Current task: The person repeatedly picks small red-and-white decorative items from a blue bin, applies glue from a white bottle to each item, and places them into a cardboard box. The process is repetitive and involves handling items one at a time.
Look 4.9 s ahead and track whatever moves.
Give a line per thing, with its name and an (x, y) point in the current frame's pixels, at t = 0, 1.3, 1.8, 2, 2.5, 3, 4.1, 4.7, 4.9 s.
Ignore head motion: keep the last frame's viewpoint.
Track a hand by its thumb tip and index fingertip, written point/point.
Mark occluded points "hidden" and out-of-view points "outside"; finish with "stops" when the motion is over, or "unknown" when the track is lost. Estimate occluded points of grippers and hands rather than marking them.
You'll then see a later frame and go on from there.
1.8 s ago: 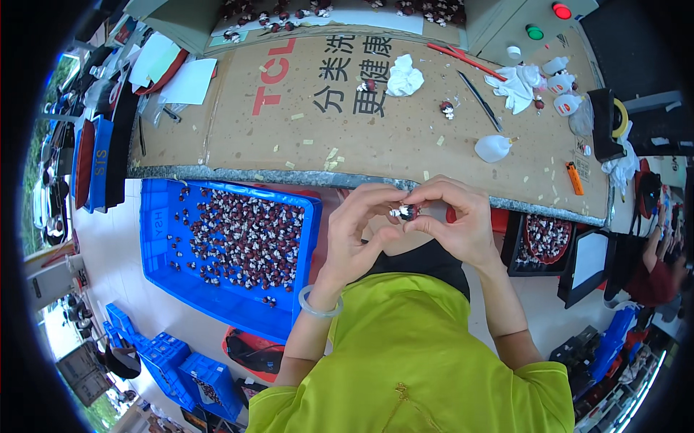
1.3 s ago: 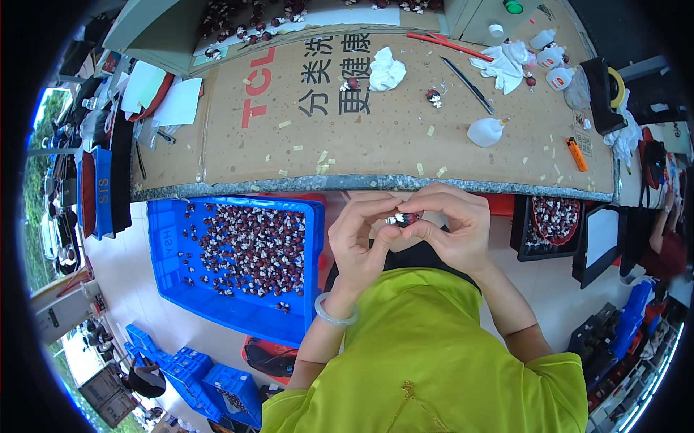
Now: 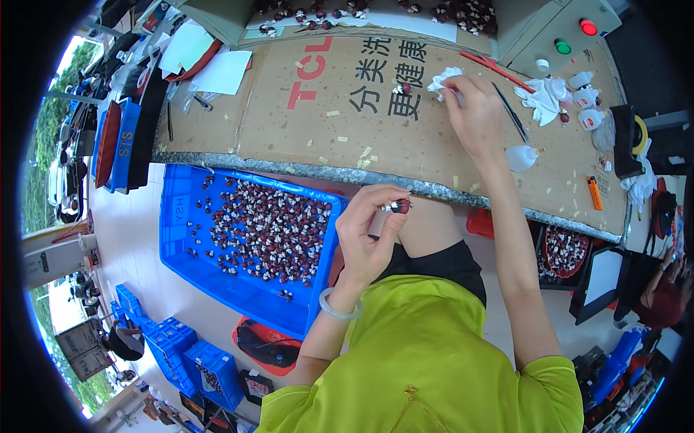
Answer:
small dark red and white figurine: (398, 206) (415, 222) (402, 207) (405, 206) (425, 222) (431, 232) (435, 229) (421, 214) (420, 216)
crumpled white tissue: (446, 82) (435, 205) (441, 86) (434, 77) stops
left hand: (407, 212)/(402, 194) (421, 225)/(417, 211) (412, 214)/(405, 194) (415, 214)/(409, 193) (434, 232)/(427, 208) (442, 241)/(432, 218) (433, 236)/(433, 213) (414, 215)/(426, 204) (409, 216)/(425, 206)
right hand: (449, 94)/(449, 90) (447, 221)/(451, 212) (476, 120)/(470, 103) (445, 187)/(442, 167) (430, 234)/(436, 213) (440, 241)/(443, 224) (441, 241)/(447, 222) (470, 212)/(464, 190) (468, 212)/(463, 190)

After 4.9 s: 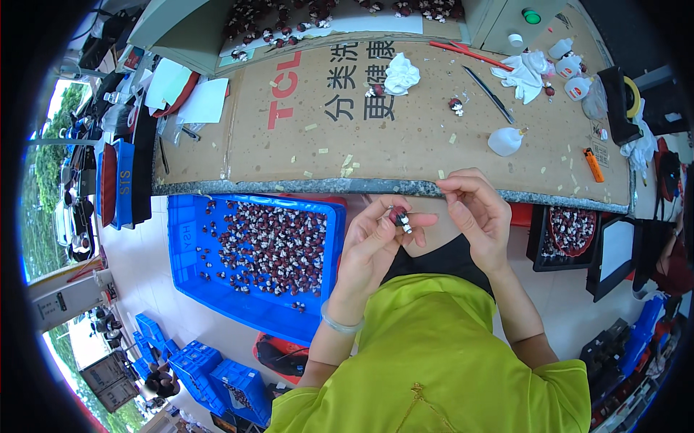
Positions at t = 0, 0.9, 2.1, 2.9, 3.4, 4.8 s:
small dark red and white figurine: (400, 219) (415, 217) (420, 214) (410, 214) hidden (409, 214)
white glue bottle with yellow nozzle: (504, 142) (504, 142) (487, 229) (478, 240) stops
left hand: (387, 221)/(406, 207) (418, 221)/(411, 205) (429, 221)/(418, 202) (416, 221)/(410, 201) unknown
right hand: (450, 207)/(442, 185) (429, 225)/(433, 216) (466, 245)/(490, 211) (457, 248)/(477, 220) stops

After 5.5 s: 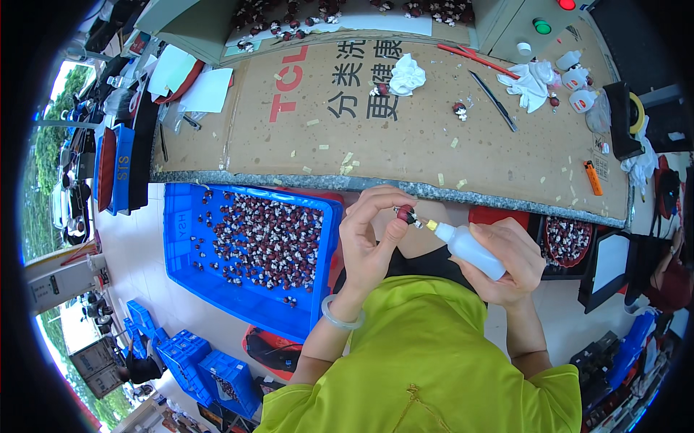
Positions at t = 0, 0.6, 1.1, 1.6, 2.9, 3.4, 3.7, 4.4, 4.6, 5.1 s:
small dark red and white figurine: (408, 214) (408, 215) (408, 215) (408, 215) (401, 207) (409, 211) (409, 212) (403, 219) (405, 226) (406, 229)
white glue bottle with yellow nozzle: (473, 250) (473, 250) hidden hidden (483, 247) (477, 248) (476, 248) (505, 196) (513, 160) (505, 150)

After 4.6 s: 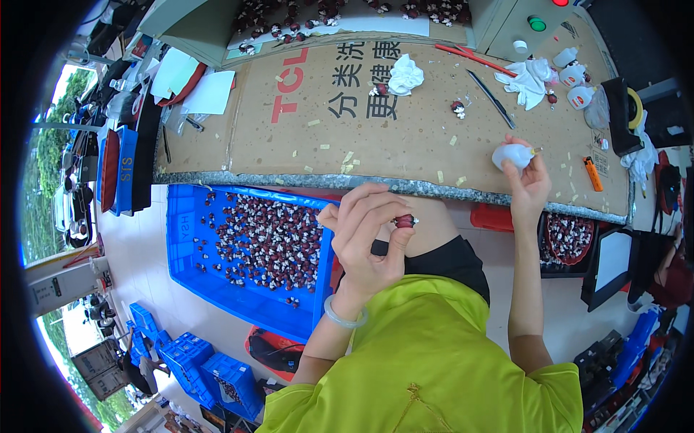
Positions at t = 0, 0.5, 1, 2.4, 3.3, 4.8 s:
small dark red and white figurine: (404, 222) (405, 225) (397, 229) (407, 224) (413, 226) (417, 246)
left hand: (418, 221)/(402, 214) (416, 223)/(404, 215) (403, 229)/(400, 216) (414, 225)/(408, 214) (422, 232)/(412, 216) (423, 252)/(419, 237)
right hand: (504, 163)/(513, 142) (497, 153)/(513, 127) (558, 169)/(571, 154) (555, 166)/(570, 155) (561, 170)/(577, 159) (425, 248)/(417, 236)

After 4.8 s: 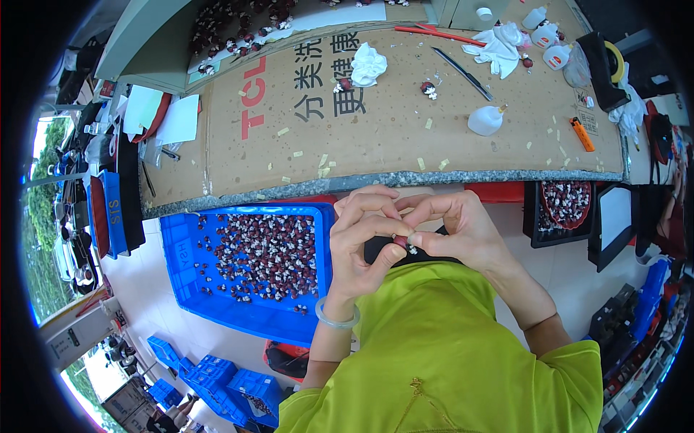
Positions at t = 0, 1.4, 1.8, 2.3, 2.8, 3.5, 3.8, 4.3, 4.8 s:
small dark red and white figurine: (404, 242) (399, 249) (399, 248) (398, 249) (398, 249) (408, 248) (406, 248) (406, 245) (376, 243)
left hand: (411, 248)/(406, 232) (403, 258)/(404, 237) (404, 257)/(404, 236) (401, 257)/(405, 237) (402, 258)/(405, 237) (411, 251)/(410, 241) (408, 251)/(409, 242) (404, 248)/(405, 238) (384, 251)/(376, 234)
right hand: (414, 244)/(403, 232) (410, 253)/(404, 241) (410, 252)/(405, 239) (408, 252)/(404, 238) (409, 252)/(407, 239) (419, 249)/(412, 239) (419, 250)/(412, 237) (420, 246)/(404, 231) (440, 208)/(421, 186)

